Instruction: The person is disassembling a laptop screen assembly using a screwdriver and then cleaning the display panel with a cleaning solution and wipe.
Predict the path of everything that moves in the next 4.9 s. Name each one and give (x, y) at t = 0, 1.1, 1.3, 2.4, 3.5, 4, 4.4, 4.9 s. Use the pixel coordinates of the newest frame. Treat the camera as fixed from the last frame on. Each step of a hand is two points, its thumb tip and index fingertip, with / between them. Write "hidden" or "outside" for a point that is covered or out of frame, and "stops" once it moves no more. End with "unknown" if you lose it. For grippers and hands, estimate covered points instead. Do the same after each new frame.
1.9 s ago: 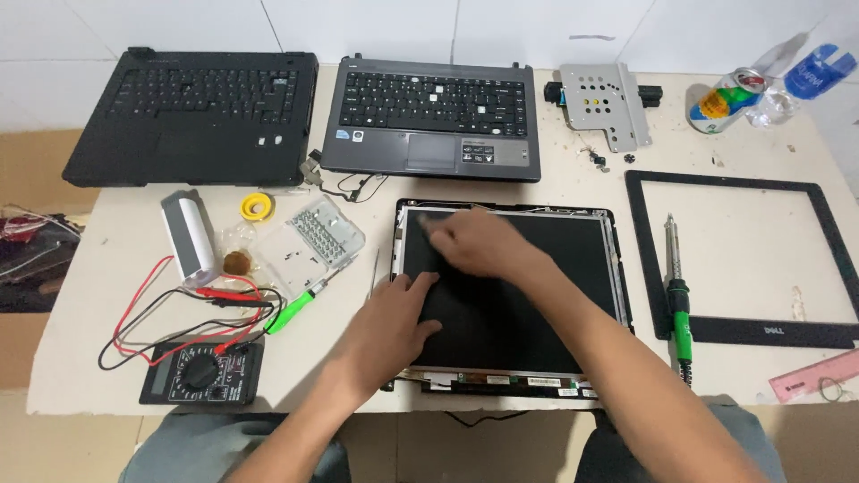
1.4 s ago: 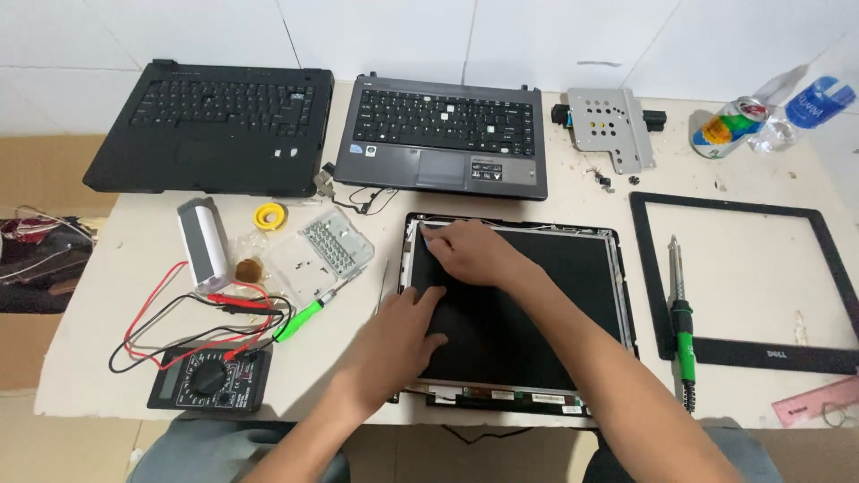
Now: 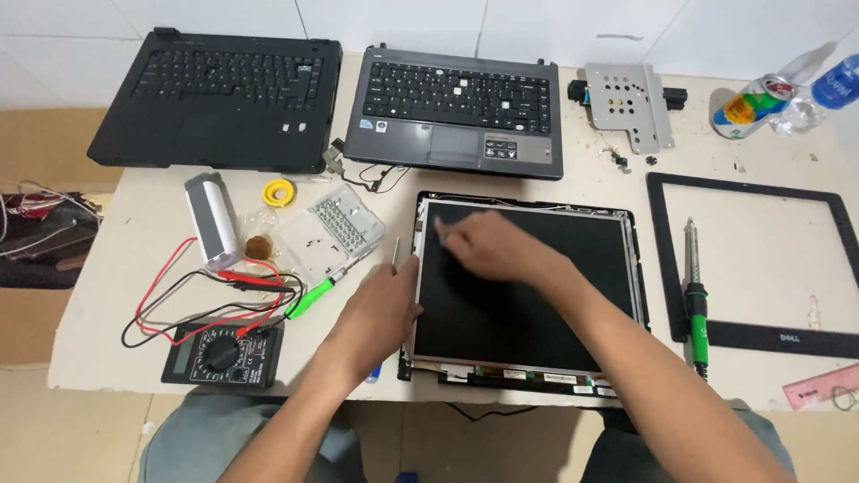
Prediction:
small light-blue cleaning brush: (442, 231) (445, 249) (443, 248) (471, 249) (503, 261) (494, 245) (475, 250) (494, 230)
left hand: (415, 309)/(409, 264) (418, 307)/(413, 259) (419, 306)/(415, 259) (441, 308)/(426, 262) (672, 183)/(693, 190) unknown
right hand: (445, 238)/(434, 244) (460, 243)/(448, 243) (450, 246)/(433, 248) (483, 247)/(464, 245) (499, 261)/(501, 252) (483, 242)/(488, 241) (469, 250)/(471, 244) (478, 240)/(481, 233)

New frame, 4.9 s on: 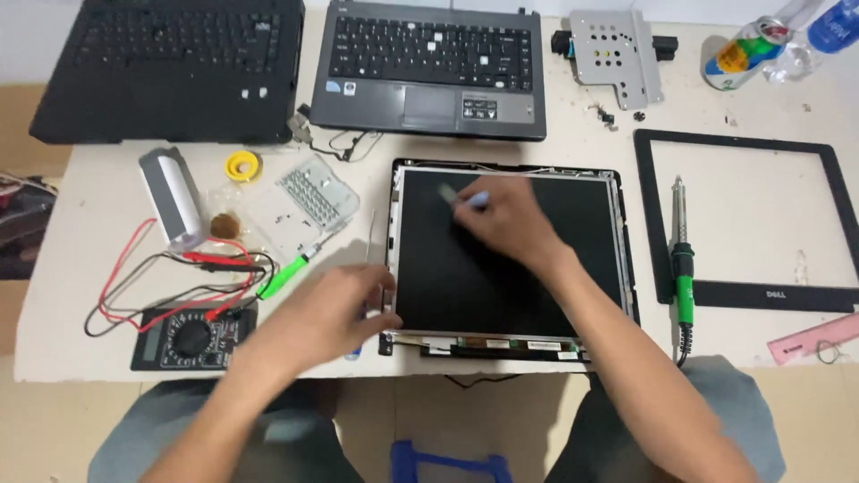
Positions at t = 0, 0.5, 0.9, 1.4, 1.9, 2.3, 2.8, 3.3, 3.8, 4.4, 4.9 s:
small light-blue cleaning brush: (468, 201) (451, 198) (444, 212) (471, 257) (462, 251) (449, 247) (448, 247) (435, 264) (459, 233) (455, 270) (480, 265)
left hand: (393, 321)/(389, 295) (396, 351)/(386, 314) (388, 339)/(386, 311) (433, 277)/(425, 262) (410, 258)/(402, 209) (380, 269)/(381, 234) (384, 291)/(385, 254) (397, 325)/(392, 251) (398, 329)/(389, 245) (402, 328)/(396, 250) (403, 330)/(399, 253)
right hand: (452, 212)/(455, 205) (439, 215)/(440, 207) (428, 225)/(435, 219) (445, 272)/(439, 259) (444, 254)/(439, 239) (435, 252)/(425, 241) (434, 257)/(426, 248) (427, 266)/(419, 261) (449, 239)/(447, 238) (448, 273)/(450, 272) (467, 285)/(472, 286)

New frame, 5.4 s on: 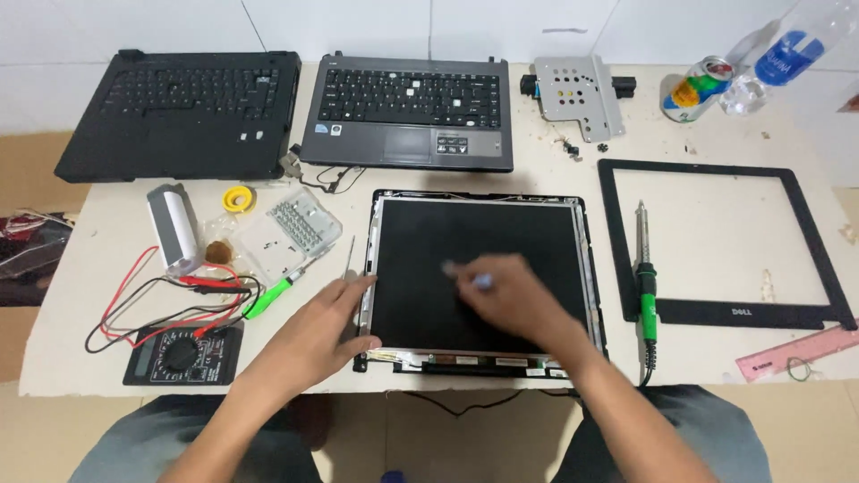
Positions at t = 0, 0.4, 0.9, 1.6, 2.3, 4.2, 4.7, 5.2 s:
small light-blue cleaning brush: (472, 278) (506, 229) (475, 282) (493, 279) (505, 269) (551, 248) (569, 230) (522, 283)
left hand: (373, 342)/(372, 276) (375, 338)/(375, 276) (381, 338)/(381, 281) (409, 272)/(417, 245) (410, 258)/(416, 238) unknown
right hand: (469, 276)/(465, 276) (486, 236)/(487, 242) (472, 280)/(463, 277) (492, 277)/(485, 270) (498, 274)/(493, 270) (539, 250)/(535, 244) (555, 239)/(551, 234) (524, 280)/(515, 273)

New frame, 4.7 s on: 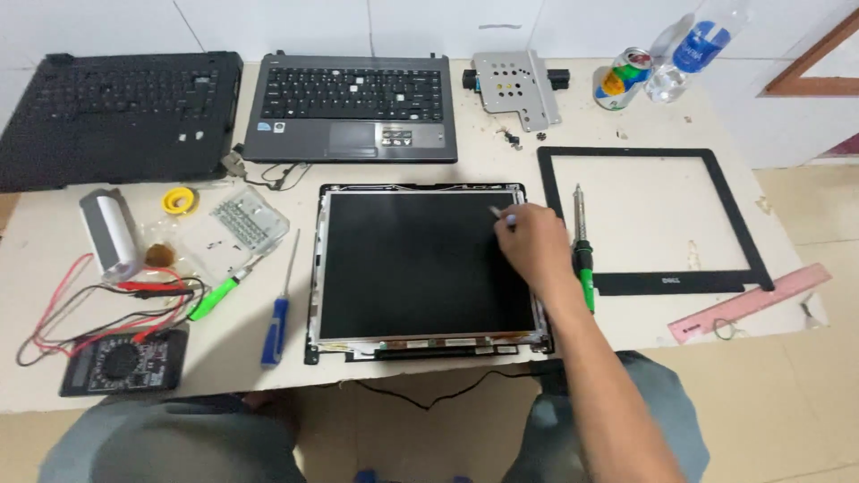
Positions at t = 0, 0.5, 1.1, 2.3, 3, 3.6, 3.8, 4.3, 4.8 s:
small light-blue cleaning brush: (506, 217) (464, 270) (457, 279) (376, 307) (366, 314) (379, 311) (379, 313) (388, 303) (474, 300)
right hand: (493, 227)/(491, 223) (464, 267)/(457, 262) (458, 281)/(461, 287) (377, 300)/(381, 328) (384, 286)/(388, 330) (390, 279)/(404, 331) (389, 280)/(412, 332) (399, 273)/(414, 323) (479, 309)/(472, 296)

